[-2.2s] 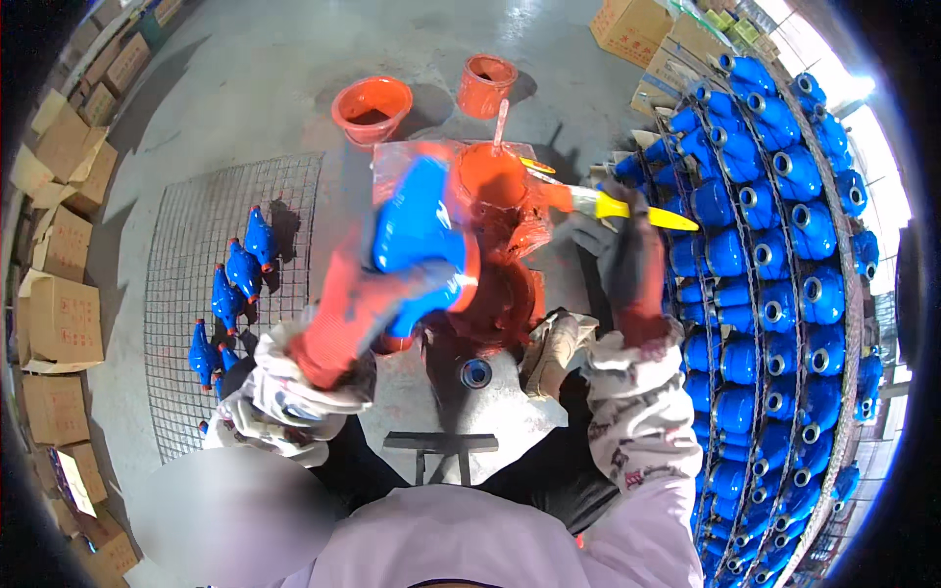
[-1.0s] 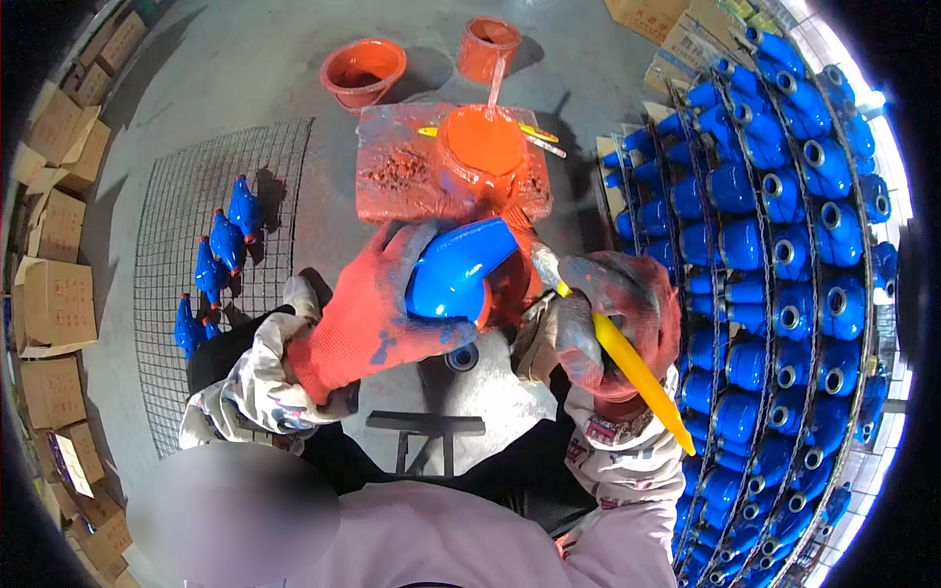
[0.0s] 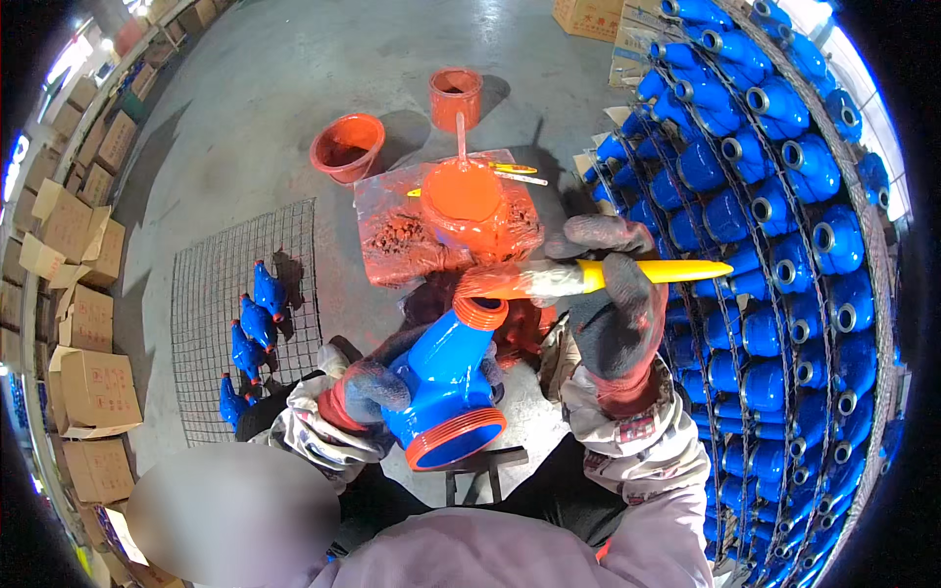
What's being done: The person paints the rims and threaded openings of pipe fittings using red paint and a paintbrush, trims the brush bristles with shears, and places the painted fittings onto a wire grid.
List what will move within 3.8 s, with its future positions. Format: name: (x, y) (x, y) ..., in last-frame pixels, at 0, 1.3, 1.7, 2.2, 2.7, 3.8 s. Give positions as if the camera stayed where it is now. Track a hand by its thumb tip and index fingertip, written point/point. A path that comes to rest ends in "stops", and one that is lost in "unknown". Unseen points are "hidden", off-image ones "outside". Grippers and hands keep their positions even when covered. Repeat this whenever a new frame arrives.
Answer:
blue pipe fitting: (445, 385) (244, 271) (248, 261) (231, 277) (211, 199) hidden
yellow-handled paintbrush: (588, 275) (458, 339) (306, 411) (297, 431) (521, 288) (588, 210)
left hand: (391, 396)/(486, 336) (195, 273)/(236, 229) (204, 270)/(243, 232) (188, 280)/(226, 240) (223, 201)/(205, 173) (286, 221)/(295, 211)
right hand: (608, 274)/(588, 263) (463, 353)/(455, 292) (326, 432)/(275, 418) (316, 457)/(280, 443) (513, 324)/(534, 249) (613, 197)/(581, 197)

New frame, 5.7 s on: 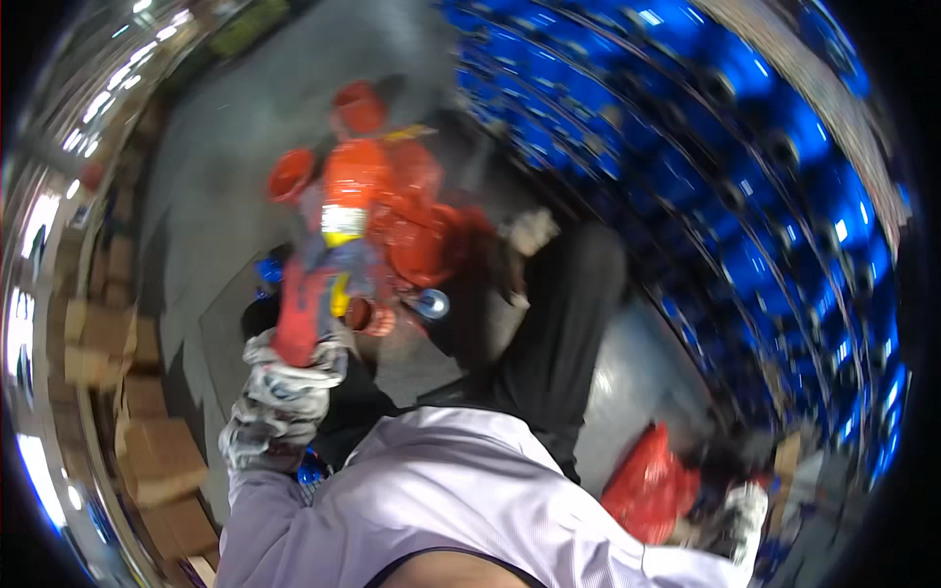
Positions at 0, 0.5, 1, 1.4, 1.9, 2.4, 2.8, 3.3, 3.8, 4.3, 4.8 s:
yellow-handled paintbrush: (343, 243) (301, 259) (276, 297) (271, 302) (277, 307) (283, 307) (282, 307) (284, 309) (281, 313) (280, 314) (271, 296)
paint-stained shears: hidden hidden (453, 309) (369, 285) (348, 279) (344, 280) (347, 283) (358, 248) (336, 279) (333, 282) (363, 261)
left hand: (325, 255)/(343, 245) (290, 290)/(306, 288) (269, 317)/(283, 306) (262, 324)/(276, 301) (277, 321)/(282, 304) (284, 325)/(286, 305) (287, 328)/(284, 306) (285, 333)/(285, 311) (284, 332)/(284, 310) (283, 334)/(283, 310) (270, 315)/(276, 310)
right hand: (692, 359)/(697, 355) (726, 470)/(725, 473) (446, 363)/(472, 285) (376, 338)/(377, 257) (353, 338)/(359, 251) (346, 334)/(357, 254) (346, 336)/(363, 259) (349, 312)/(366, 250) (338, 335)/(352, 253) (328, 336)/(355, 264) (365, 317)/(367, 239)

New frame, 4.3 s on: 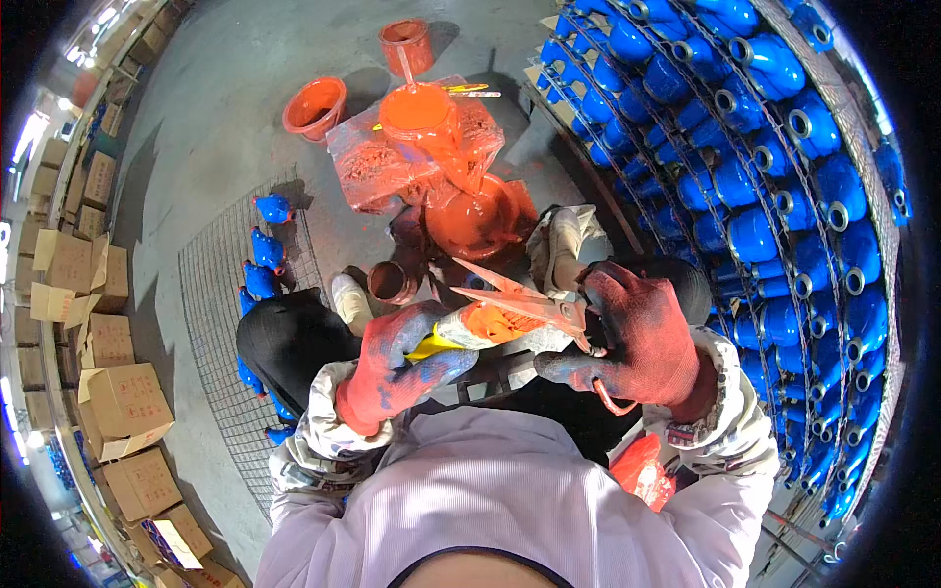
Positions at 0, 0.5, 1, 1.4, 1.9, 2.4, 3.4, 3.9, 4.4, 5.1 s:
yellow-handled paintbrush: (454, 331) (437, 302) (446, 309) (448, 310) (449, 314) (452, 324) (466, 334) (445, 241) (446, 221) (530, 209)
paint-stained shears: (562, 313) (590, 292) (567, 299) (567, 299) (573, 304) (570, 299) (622, 277) (723, 473) hidden hidden
left hand: (463, 363)/(454, 325) (441, 332)/(435, 320) (450, 346)/(450, 324) (451, 343)/(453, 321) (451, 347)/(451, 327) (459, 359)/(442, 345) (469, 368)/(458, 339) (440, 254)/(454, 240) (450, 231)/(467, 218) (525, 208)/(538, 191)
right hand: (559, 384)/(588, 297) (581, 357)/(597, 266) (564, 348)/(596, 270) (555, 351)/(593, 258) (562, 357)/(595, 281) (565, 364)/(588, 276) (598, 344)/(632, 286) (712, 481)/(724, 482) (699, 535)/(712, 531) (737, 470)/(745, 461)

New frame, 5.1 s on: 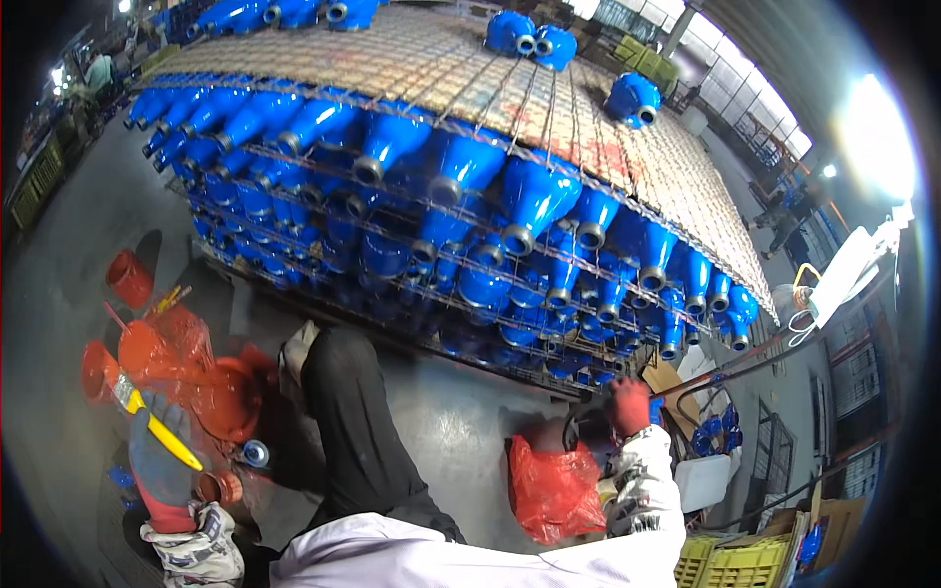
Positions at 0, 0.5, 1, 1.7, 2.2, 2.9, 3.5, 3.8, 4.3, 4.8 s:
yellow-handled paintbrush: (144, 415) (145, 251) (297, 39) (668, 101) hidden (46, 314) (106, 347) (109, 365) (95, 332) (65, 328)
blue pipe fitting: (632, 98) (632, 98) (632, 98) (647, 105) (516, 18) hidden hidden hidden (45, 456) (89, 443)
left hand: (136, 419)/(146, 396) (117, 278)/(180, 188) (183, 187)/(230, 128) (113, 429)/(115, 397) (61, 412)/(74, 377) unknown
right hand: (600, 402)/(600, 389) (228, 360)/(168, 228) (310, 80)/outside (645, 109)/(653, 82) unknown

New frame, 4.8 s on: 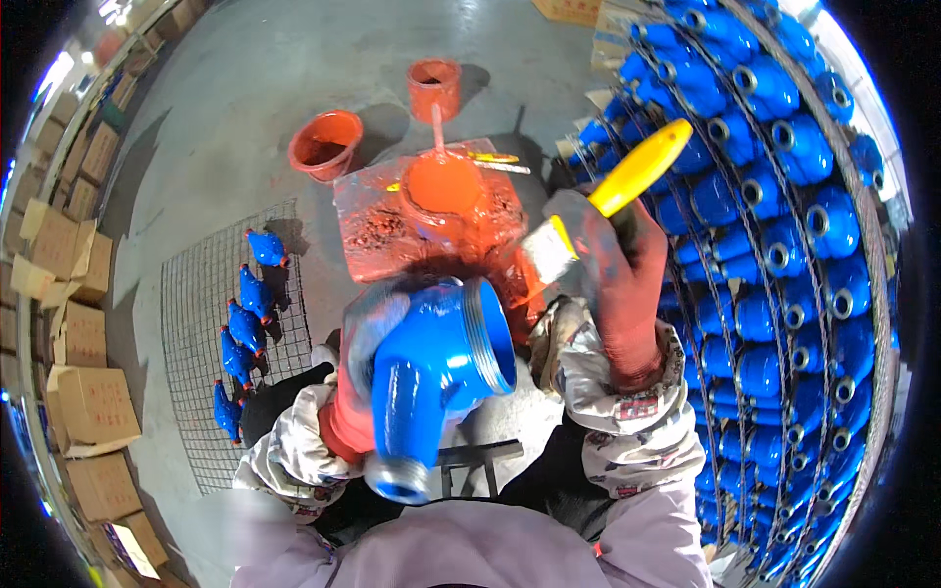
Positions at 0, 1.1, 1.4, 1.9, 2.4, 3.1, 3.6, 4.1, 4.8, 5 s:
yellow-handled paintbrush: (588, 213) (459, 388) (442, 406) (510, 307) (556, 239) (504, 269) (512, 286) (536, 243) (557, 235) (526, 237)
blue pipe fitting: (434, 367) (349, 304) (335, 308) (327, 350) (404, 330) (437, 349) (399, 348) (346, 346) (406, 338) (447, 344)
left hand: (413, 389)/(419, 288) (364, 366)/(344, 269) (296, 322)/(351, 285) (310, 319)/(384, 317) (409, 388)/(380, 293) (425, 388)/(416, 311) (390, 378)/(399, 308) (319, 340)/(376, 306) (407, 364)/(406, 297) (453, 384)/(427, 300)
right hand: (574, 208)/(566, 199) (472, 430)/(434, 405) (452, 427)/(407, 410) (555, 314)/(514, 268) (548, 228)/(534, 215) (473, 312)/(467, 286) (519, 301)/(523, 244) (549, 248)/(533, 221) (555, 223)/(547, 216) (502, 234)/(525, 238)

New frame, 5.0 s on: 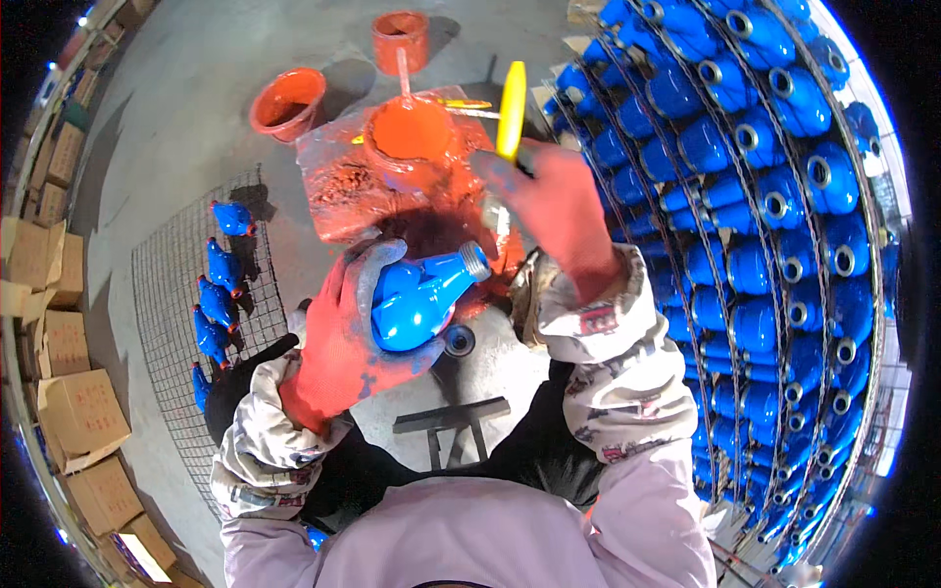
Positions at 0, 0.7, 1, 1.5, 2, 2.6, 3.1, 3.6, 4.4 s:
yellow-handled paintbrush: (506, 169) (462, 289) (450, 296) (473, 182) (565, 206) (580, 220) (628, 224) (601, 207) (595, 186)
blue pipe fitting: (419, 297) (391, 293) (370, 289) (357, 335) (395, 362) (407, 329) (401, 335) (409, 346) (393, 338)
left hand: (429, 343)/(391, 245) (400, 335)/(355, 244) (392, 330)/(347, 242) (251, 340)/(389, 261) (318, 397)/(412, 282) (381, 389)/(395, 258) (384, 397)/(386, 259) (391, 408)/(399, 271) (362, 397)/(384, 261)
right hand: (478, 165)/(505, 172) (430, 275)/(410, 257) (413, 307)/(430, 239) (528, 166)/(464, 131) (592, 191)/(535, 183) (603, 221)/(577, 176) (648, 222)/(624, 173) (596, 189)/(554, 161) (616, 167)/(571, 165)

